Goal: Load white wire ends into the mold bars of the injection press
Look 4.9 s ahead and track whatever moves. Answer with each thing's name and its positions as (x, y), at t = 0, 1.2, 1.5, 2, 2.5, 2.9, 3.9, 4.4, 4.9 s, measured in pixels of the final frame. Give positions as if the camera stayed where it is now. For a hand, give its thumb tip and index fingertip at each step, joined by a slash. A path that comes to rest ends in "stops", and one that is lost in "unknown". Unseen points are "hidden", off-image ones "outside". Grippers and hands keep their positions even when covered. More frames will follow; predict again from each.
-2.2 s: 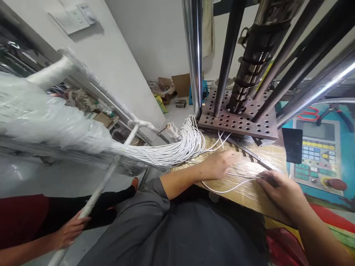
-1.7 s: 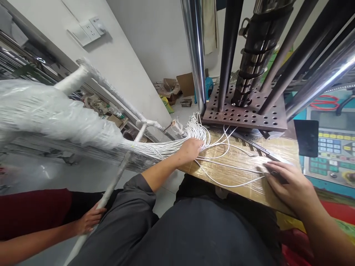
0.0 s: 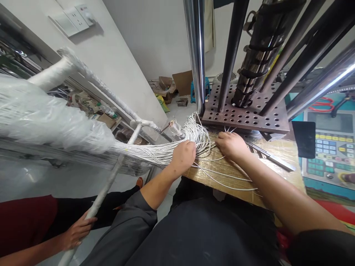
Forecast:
long metal mold bar with prongs: (267, 155) (262, 151) (265, 153) (265, 153) (252, 148) (255, 157) (258, 160) stops
white wire with connector end: (233, 188) (253, 189) (254, 190) (227, 196) (220, 188) (221, 197) stops
white wire with connector end: (227, 175) hidden hidden hidden hidden hidden hidden hidden (210, 187)
left hand: (192, 146)/(193, 150) (247, 174)/(244, 177) (252, 177)/(250, 177) (262, 186)/(256, 186) (251, 167)/(240, 173) (244, 176)/(240, 181) (246, 178)/(238, 184) (250, 174)/(242, 181) (255, 168)/(251, 169)
right hand: (218, 142)/(218, 145) (289, 169)/(279, 156) (277, 187)/(269, 184) (257, 176)/(253, 172) (273, 166)/(269, 162) (271, 178)/(266, 171) (261, 178)/(265, 162) stops

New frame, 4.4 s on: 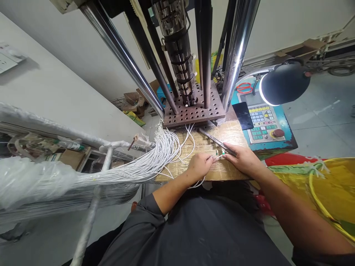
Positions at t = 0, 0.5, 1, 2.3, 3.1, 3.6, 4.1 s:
white wire with connector end: hidden (188, 181) (188, 180) (196, 170) (193, 173) stops
left hand: (214, 157)/(211, 165) (215, 150)/(215, 152) (216, 153)/(212, 156) (211, 143)/(212, 144) (212, 148)/(211, 150) stops

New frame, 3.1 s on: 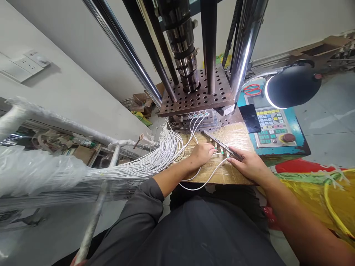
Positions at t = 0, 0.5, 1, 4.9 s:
long metal mold bar with prongs: (200, 112) (200, 112) (200, 112) (233, 136)
small bunch of white wires with molded plugs: (194, 126) (194, 126) (194, 126) (172, 136)
left hand: (215, 150)/(215, 152) (217, 150)/(215, 152) (216, 150)/(213, 152) (159, 124)/(154, 125)
right hand: (229, 158)/(228, 147) (228, 158)/(227, 147) (228, 159)/(227, 147) (240, 140)/(241, 136)

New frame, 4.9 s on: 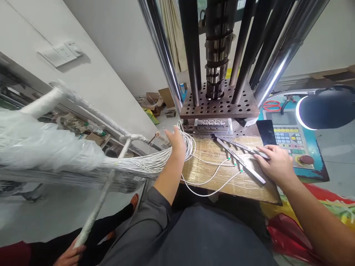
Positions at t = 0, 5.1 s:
long metal mold bar with prongs: (247, 149) (231, 141)
white wire with connector end: (211, 194) (203, 161)
white wire with connector end: (206, 182) (192, 156)
left hand: (176, 125)/(169, 125) (205, 130)/(209, 130)
right hand: (256, 154)/(256, 150) (215, 123)/(212, 124)

